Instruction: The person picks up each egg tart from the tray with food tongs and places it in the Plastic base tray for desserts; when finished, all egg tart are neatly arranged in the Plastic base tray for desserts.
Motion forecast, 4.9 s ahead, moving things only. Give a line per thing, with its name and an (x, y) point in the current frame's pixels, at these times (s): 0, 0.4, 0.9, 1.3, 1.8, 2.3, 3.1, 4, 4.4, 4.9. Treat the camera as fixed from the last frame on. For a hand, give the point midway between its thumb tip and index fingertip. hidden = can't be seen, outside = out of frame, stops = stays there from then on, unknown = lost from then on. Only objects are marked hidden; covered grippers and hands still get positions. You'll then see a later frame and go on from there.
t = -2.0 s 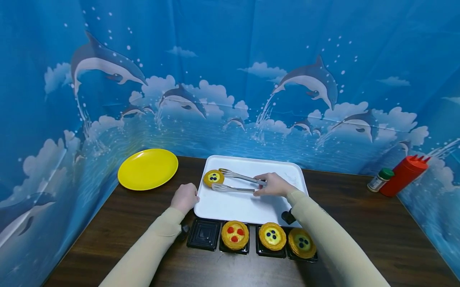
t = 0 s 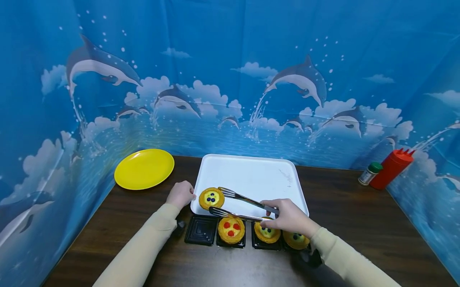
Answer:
metal food tongs: (244, 208) (238, 223) (232, 236) (230, 245) (229, 255) (229, 253) (228, 251) (228, 251) (226, 247) (225, 247)
egg tart with blueberries: (211, 199) (204, 214) (199, 222) (198, 227) (194, 234) (197, 229) stops
right hand: (254, 215) (250, 229) (245, 244) (242, 255) (237, 267) (238, 263) (237, 264) (238, 262) (236, 260) (235, 259)

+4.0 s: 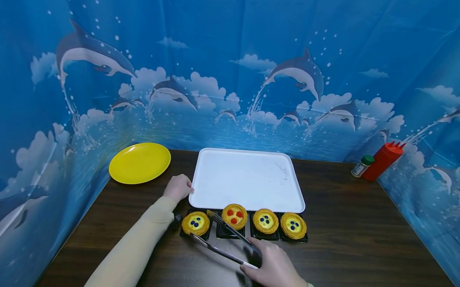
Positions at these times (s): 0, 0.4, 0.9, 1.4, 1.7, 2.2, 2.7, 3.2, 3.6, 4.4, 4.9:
metal food tongs: (228, 244) (226, 240) (225, 240) (225, 238) (227, 237) (226, 237) (225, 237) (227, 237) (240, 233) (297, 208) (319, 195)
right hand: (238, 254) (236, 252) (235, 251) (235, 250) (236, 249) (235, 250) (235, 249) (237, 249) (249, 246) (302, 225) (324, 211)

